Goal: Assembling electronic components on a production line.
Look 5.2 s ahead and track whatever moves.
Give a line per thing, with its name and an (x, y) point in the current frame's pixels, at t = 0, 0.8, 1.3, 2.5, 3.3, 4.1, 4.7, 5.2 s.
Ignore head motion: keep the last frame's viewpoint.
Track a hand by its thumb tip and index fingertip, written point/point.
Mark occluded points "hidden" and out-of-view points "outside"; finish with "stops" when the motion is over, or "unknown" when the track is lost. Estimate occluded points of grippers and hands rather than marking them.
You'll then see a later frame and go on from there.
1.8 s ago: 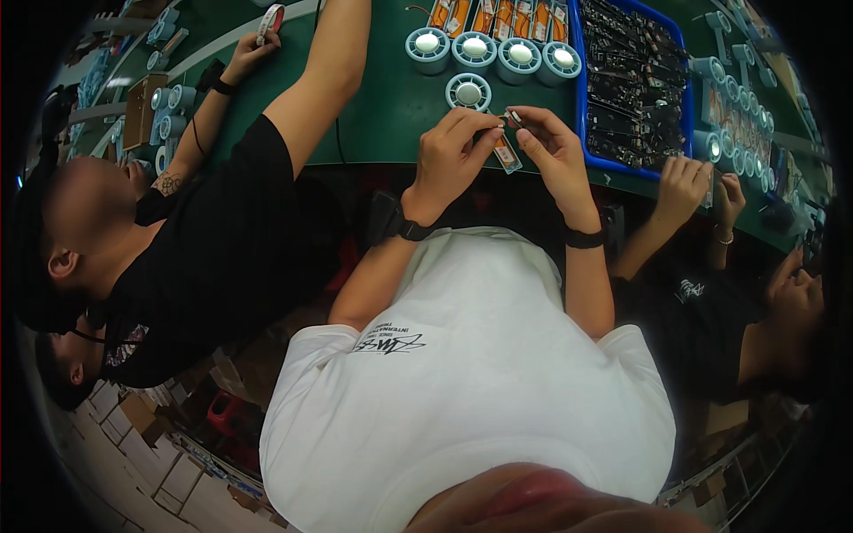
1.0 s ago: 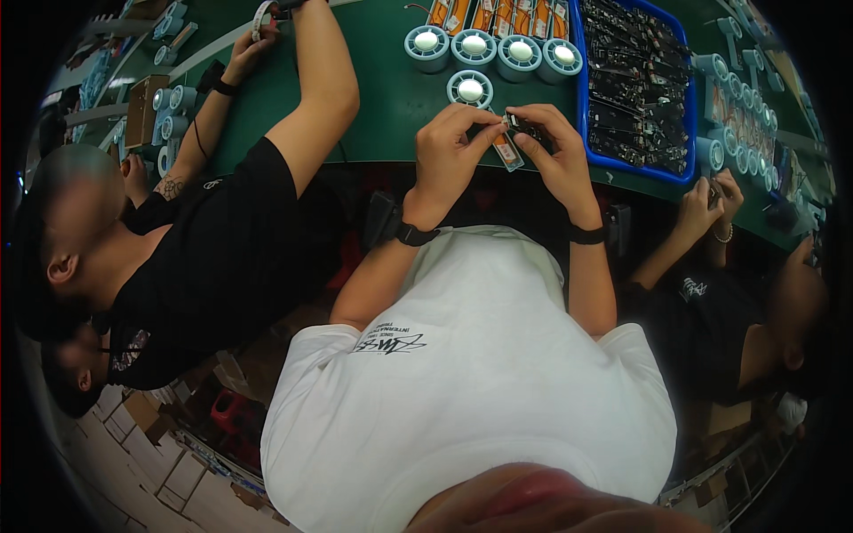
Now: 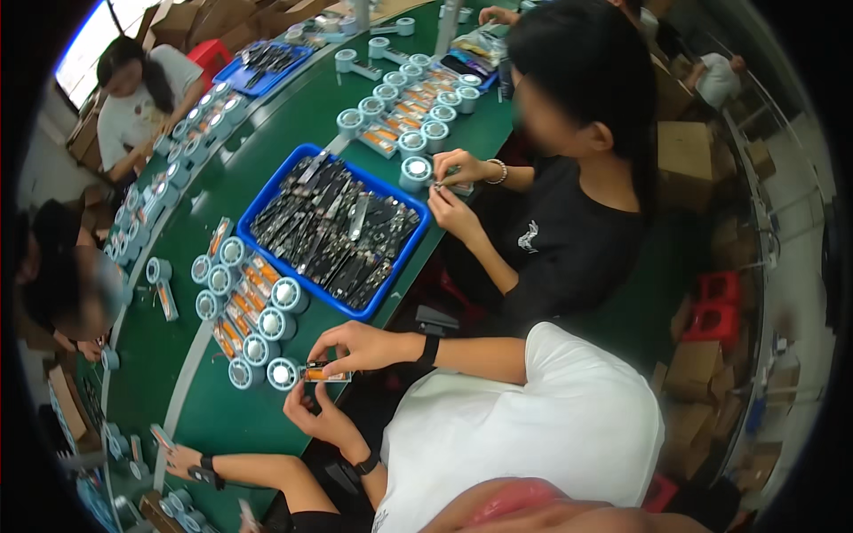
light blue handheld fan with orange battery: (304, 374) (304, 370) (313, 364) (310, 367) (312, 364) (315, 364) (306, 366) (311, 357)
small black circuit board: (320, 364) (328, 345) (330, 346) (327, 349) (328, 353) (334, 354) (325, 357) (329, 347)
left hand: (315, 383)/(305, 382) (312, 380)/(307, 374) (324, 376)/(319, 369) (320, 369)/(311, 365) (324, 367)/(314, 365) (326, 369)/(318, 368) (324, 370)/(317, 369) (324, 360)/(316, 363)
right hand: (328, 375)/(315, 360) (324, 358)/(318, 337) (334, 357)/(325, 344) (336, 361)/(324, 346) (334, 367)/(324, 350) (340, 365)/(328, 350) (334, 368)/(329, 352) (328, 360)/(329, 347)

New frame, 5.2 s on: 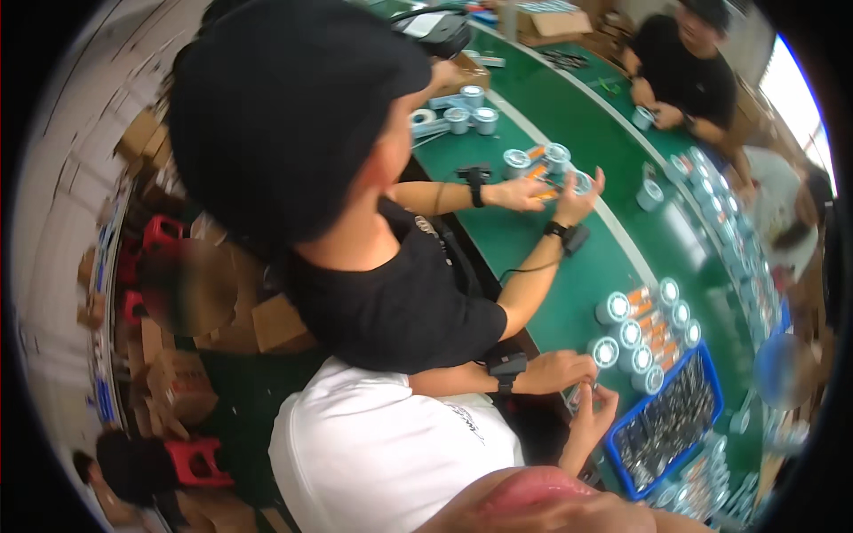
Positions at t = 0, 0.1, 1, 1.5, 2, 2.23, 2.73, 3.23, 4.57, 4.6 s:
small black circuit board: (592, 389) (596, 390) (582, 387) (577, 370) (576, 365) (577, 366) (573, 360) (586, 382) (579, 380) (579, 379)
left hand: (583, 379)/(587, 373) (585, 379)/(588, 373) (580, 381)/(579, 374) (575, 359)/(573, 354) (574, 359)/(572, 354) (573, 357)/(573, 353) (572, 360)/(579, 358) (573, 384)/(583, 377) (559, 373)/(578, 369) (559, 374)/(579, 369)
right hand: (583, 384)/(589, 387) (587, 387)/(593, 391) (579, 389)/(584, 389) (575, 381)/(586, 382) (569, 378)/(582, 377) (570, 381)/(579, 378) (567, 375)/(578, 372) (589, 385)/(594, 383) (579, 377)/(592, 377) (579, 377)/(592, 377)

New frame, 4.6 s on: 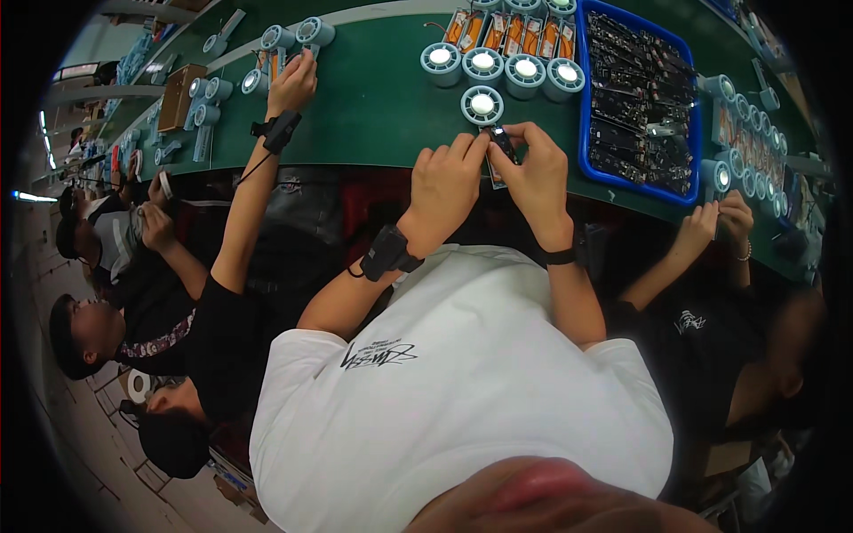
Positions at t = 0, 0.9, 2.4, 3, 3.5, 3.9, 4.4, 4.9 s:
light blue handheld fan with orange battery: (488, 128) (497, 125) (491, 135) (549, 74) outside outside stops
small black circuit board: (504, 143) (514, 139) (498, 162) (525, 68) (540, 11) outside stops
light blue handheld fan with orange battery: (446, 49) (446, 49) (446, 49) (446, 49) (451, 52) (440, 59) (418, 73) (477, 147)
left hand: (474, 161)/(484, 138) (475, 171)/(487, 133) (477, 136)/(475, 102) (451, 90)/(417, 54) (465, 98)/(447, 59) (458, 96)/(438, 69) (444, 95)/(409, 82) (458, 170)/(465, 133)
right hand: (491, 144)/(505, 131) (501, 141)/(513, 129) (486, 162)/(504, 145) (549, 93)/(554, 77) outside (606, 34)/(603, 13) (610, 68)/(613, 39) (606, 56)/(610, 44)

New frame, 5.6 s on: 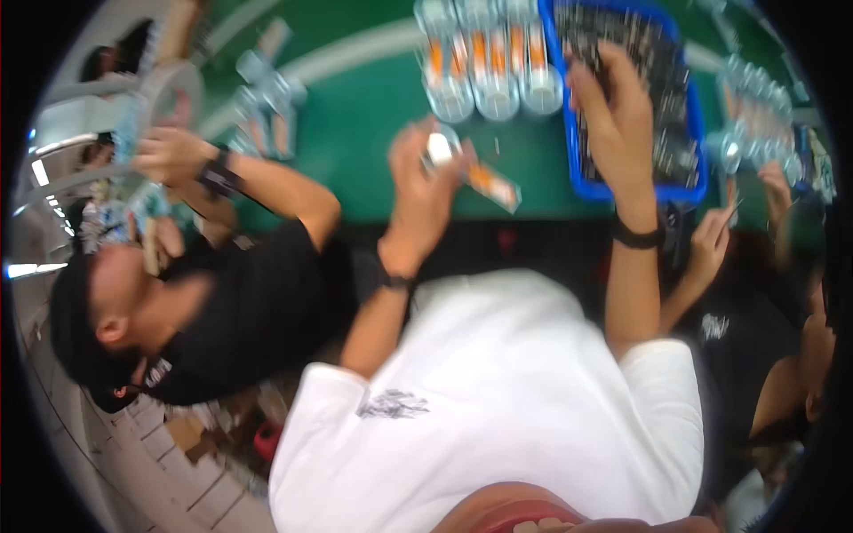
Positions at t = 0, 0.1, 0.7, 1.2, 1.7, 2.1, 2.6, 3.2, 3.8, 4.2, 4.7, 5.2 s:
small black circuit board: (584, 60) (575, 123) (499, 194) (525, 179) (529, 182) (539, 180) (520, 177) (490, 180) (492, 178) (507, 178) stops
left hand: (453, 168)/(463, 150) (454, 178)/(453, 152) (469, 208)/(470, 183) (491, 188)/(489, 177) (494, 185)/(490, 177) (498, 184)/(496, 178) (460, 173)/(458, 166) (461, 168)/(459, 162) (486, 180)/(481, 173) (492, 179)/(484, 177) (496, 184)/(493, 179) (493, 185)/(496, 175)
right hand: (573, 87)/(571, 73) (546, 128)/(548, 107) (490, 203)/(493, 188) (500, 186)/(504, 168) (508, 181)/(506, 154) (537, 172)/(515, 164) (505, 182)/(511, 168) (483, 190)/(488, 170) (491, 185)/(501, 169) (500, 191)/(501, 165) (503, 192)/(503, 169) (502, 193)/(501, 180)

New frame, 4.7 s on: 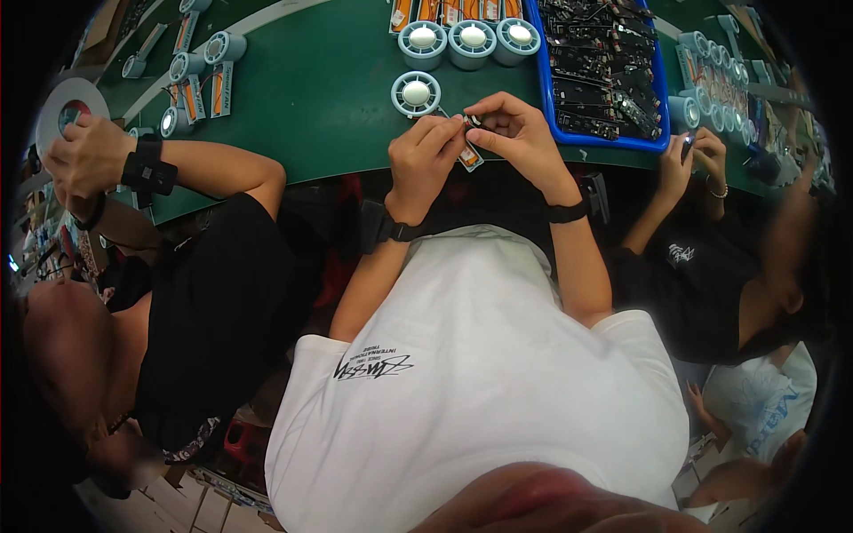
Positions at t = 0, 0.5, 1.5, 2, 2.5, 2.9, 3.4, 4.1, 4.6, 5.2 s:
small black circuit board: (475, 121) (476, 122) (472, 96) (469, 118) (472, 122) (466, 123) (465, 129) (481, 110) (467, 106) (474, 118)
left hand: (461, 127)/(459, 121) (459, 126)/(464, 116) (456, 134)/(459, 121) (454, 124)/(447, 118) (455, 124)/(448, 121) (453, 124)/(452, 123) (455, 131)/(448, 124) (430, 117)/(417, 111) (434, 130)/(435, 123) (447, 128)/(445, 119)
right hand: (470, 134)/(468, 111) (470, 135)/(466, 122) (468, 99)/(463, 94) (465, 130)/(465, 104) (464, 135)/(469, 107) (463, 136)/(460, 108) (461, 138)/(452, 115) (477, 122)/(476, 101) (464, 119)/(467, 99) (468, 131)/(470, 110)

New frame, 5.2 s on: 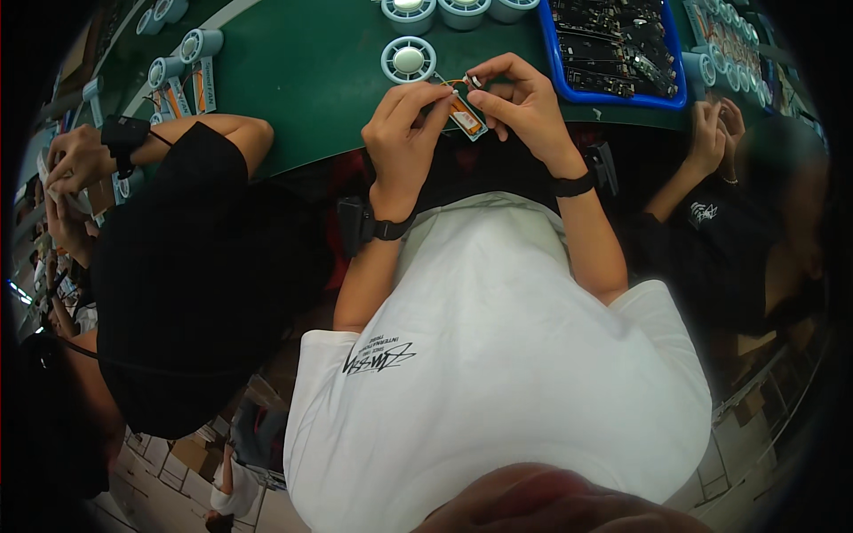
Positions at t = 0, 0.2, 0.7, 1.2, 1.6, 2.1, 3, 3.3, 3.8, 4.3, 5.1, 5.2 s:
light blue handheld fan with orange battery: (433, 84) (432, 84) (434, 84) (432, 85) (438, 89) (430, 86) (421, 87) (414, 88) (426, 82) (430, 81) stops
small black circuit board: (476, 83) (468, 91) (467, 88) (470, 87) (476, 97) (474, 95) (455, 89) (449, 100) (453, 85) (457, 92) (442, 106) (443, 104)
left hand: (448, 95)/(445, 85) (451, 96)/(446, 88) (452, 95)/(447, 89) (452, 95)/(448, 89) (458, 99)/(456, 89) (454, 102)/(455, 88) (418, 95)/(414, 85) (415, 103)/(413, 94) (436, 124)/(427, 92) (438, 119)/(431, 89) (420, 125)/(432, 99) (420, 123)/(432, 98)
right hand: (471, 97)/(471, 75) (465, 104)/(468, 83) (461, 102)/(468, 84) (462, 100)/(470, 83) (468, 106)/(476, 94) (465, 108)/(467, 92) (440, 98)/(452, 81) (431, 100)/(443, 82) (443, 93)/(454, 77) (444, 97)/(459, 81) (436, 114)/(452, 84) (436, 116)/(453, 84)

